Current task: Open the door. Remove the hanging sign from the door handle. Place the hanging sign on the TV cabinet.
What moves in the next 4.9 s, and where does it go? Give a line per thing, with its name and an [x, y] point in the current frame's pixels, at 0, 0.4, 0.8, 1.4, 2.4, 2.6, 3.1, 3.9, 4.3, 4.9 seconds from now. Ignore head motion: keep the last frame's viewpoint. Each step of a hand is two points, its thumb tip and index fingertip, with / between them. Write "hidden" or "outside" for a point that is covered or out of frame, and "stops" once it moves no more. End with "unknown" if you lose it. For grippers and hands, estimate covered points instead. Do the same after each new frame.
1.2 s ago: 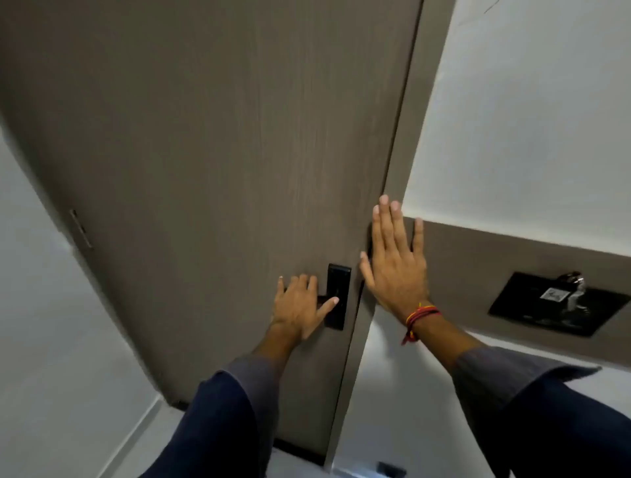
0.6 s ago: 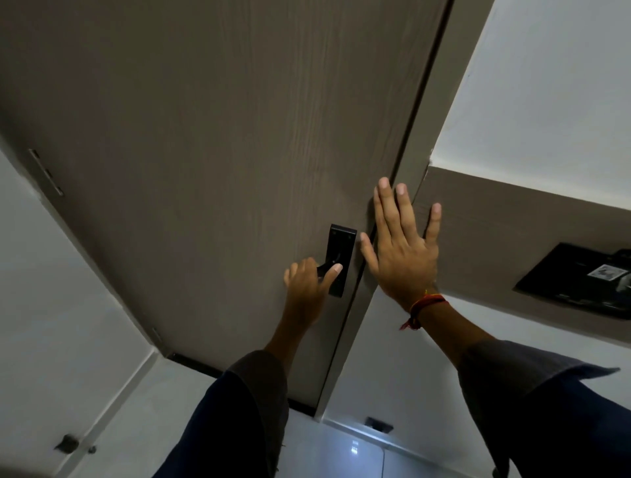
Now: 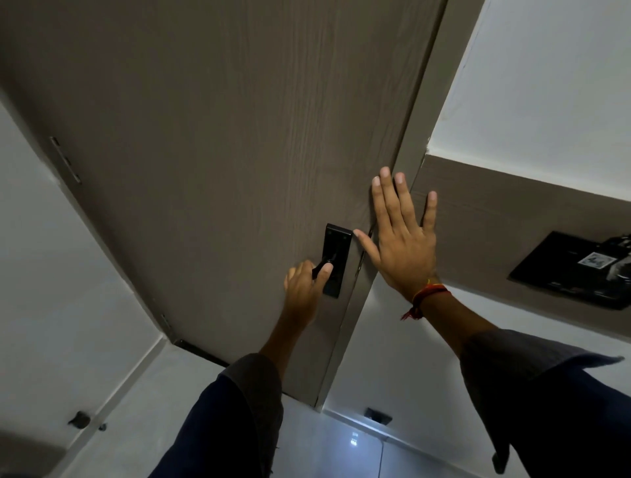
brown wooden door: [232, 172] [233, 192] [245, 210] [231, 265] [210, 270] outside stops
white do-not-disturb hanging sign: hidden hidden hidden hidden [280, 327] [315, 307] [489, 406] outside outside outside
left hand: [325, 265]/[320, 279] [316, 281]/[298, 300] [297, 312]/[278, 320] [249, 372]/[227, 330] [241, 381]/[216, 329] [245, 346]/[203, 282] [489, 394]/[485, 401] outside outside outside
right hand: [357, 226]/[383, 179] [343, 262]/[374, 201] [324, 301]/[343, 233] [280, 360]/[289, 279] [264, 270]/[260, 273] [307, 252]/[316, 274] [522, 313]/[512, 340] outside outside outside

